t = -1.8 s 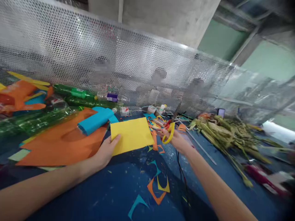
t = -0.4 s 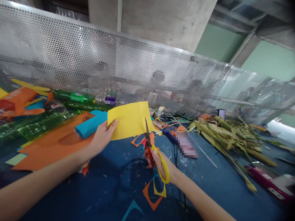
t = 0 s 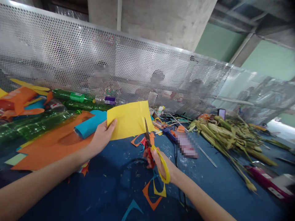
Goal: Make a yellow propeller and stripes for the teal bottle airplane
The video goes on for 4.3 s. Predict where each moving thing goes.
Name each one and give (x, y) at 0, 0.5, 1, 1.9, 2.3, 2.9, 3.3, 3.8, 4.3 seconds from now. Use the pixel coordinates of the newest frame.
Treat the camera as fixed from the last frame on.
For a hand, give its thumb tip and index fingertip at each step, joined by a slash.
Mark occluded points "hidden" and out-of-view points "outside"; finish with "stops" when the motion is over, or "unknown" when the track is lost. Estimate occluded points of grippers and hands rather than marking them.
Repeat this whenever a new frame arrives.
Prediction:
yellow paper sheet: (130, 120) (130, 120) (129, 119) (129, 119) (129, 119) (129, 120) (132, 123) (133, 125) (135, 128)
left hand: (117, 120)/(118, 117) (117, 121)/(119, 117) (117, 121)/(118, 117) (117, 120)/(119, 117) (117, 121)/(119, 117) (118, 120)/(119, 116) (121, 123)/(123, 121) (122, 124)/(124, 122) (125, 127)/(126, 125)
right hand: (151, 149)/(144, 158) (151, 149)/(147, 160) (151, 149)/(149, 162) (150, 150)/(153, 163) (149, 151)/(154, 163) (149, 150)/(152, 165) (152, 148)/(148, 161) (154, 147)/(145, 156) (155, 146)/(146, 156)

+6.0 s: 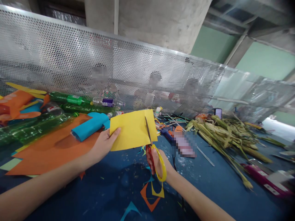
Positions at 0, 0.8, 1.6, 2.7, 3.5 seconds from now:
yellow paper sheet: (132, 130) (130, 130) (132, 134) (132, 135) (130, 146)
red and yellow scissors: (152, 147) (151, 147) (153, 146) (153, 146) (146, 159)
left hand: (121, 130)/(123, 127) (121, 129)/(123, 126) (124, 132)/(127, 131) (124, 133)/(127, 131) (130, 132)/(131, 127)
right hand: (150, 148)/(149, 159) (151, 147)/(148, 161) (152, 147)/(146, 159) (154, 145)/(152, 158) (148, 159)/(145, 173)

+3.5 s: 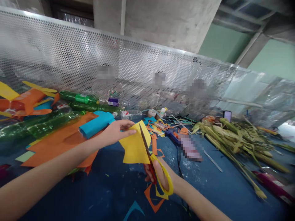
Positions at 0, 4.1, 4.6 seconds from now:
yellow paper sheet: (135, 145) (126, 154) (126, 154)
left hand: (135, 132)/(136, 127) (136, 132)/(132, 122) (135, 132)/(133, 123)

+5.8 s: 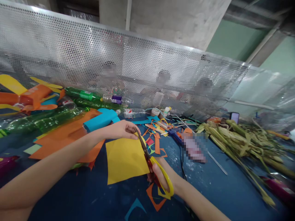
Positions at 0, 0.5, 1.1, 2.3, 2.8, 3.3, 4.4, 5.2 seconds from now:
yellow paper sheet: (126, 160) (124, 159) (117, 153) (119, 152) stops
yellow paper strip: hidden hidden (131, 138) (152, 181) (152, 179) stops
red and yellow scissors: (150, 160) (153, 154) (164, 147) (165, 147) stops
cream pen: hidden hidden hidden hidden hidden (167, 118) (173, 115) (169, 120)
teal paper scrap: (153, 119) (153, 119) (153, 119) hidden hidden (162, 113) (166, 128) (166, 128)
left hand: (138, 138)/(141, 136) (136, 139)/(139, 136) (127, 131)/(125, 132) (152, 190)/(154, 187) (152, 190)/(154, 187) (152, 188)/(151, 185) (151, 186)/(152, 184) (151, 184)/(152, 184)
right hand: (153, 164)/(150, 176) (150, 156)/(155, 168) (163, 147)/(169, 148) (168, 142)/(169, 144) unknown

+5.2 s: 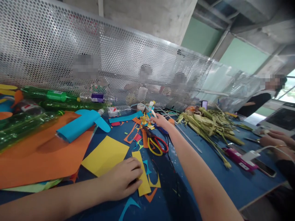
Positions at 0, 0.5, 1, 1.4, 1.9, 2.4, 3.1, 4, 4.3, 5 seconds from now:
cream pen: (154, 114) (152, 128) (149, 155) (147, 156) (147, 157) (148, 158) (151, 149) (151, 149) (148, 151) (148, 151)
left hand: (142, 180)/(142, 180) (139, 170)/(141, 166) (137, 160)/(138, 162) (137, 161)/(136, 165) (137, 162)/(135, 168) (136, 163)/(135, 167) (136, 162)/(136, 156) (141, 182)/(143, 173) (143, 196)/(143, 176) (144, 193)/(143, 171)

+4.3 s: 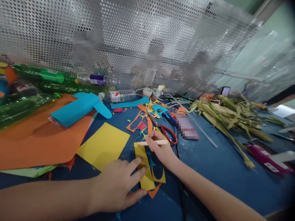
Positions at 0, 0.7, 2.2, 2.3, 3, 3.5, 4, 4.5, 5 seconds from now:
left hand: (144, 192)/(146, 170) (145, 189)/(145, 164) (145, 187)/(146, 162) stops

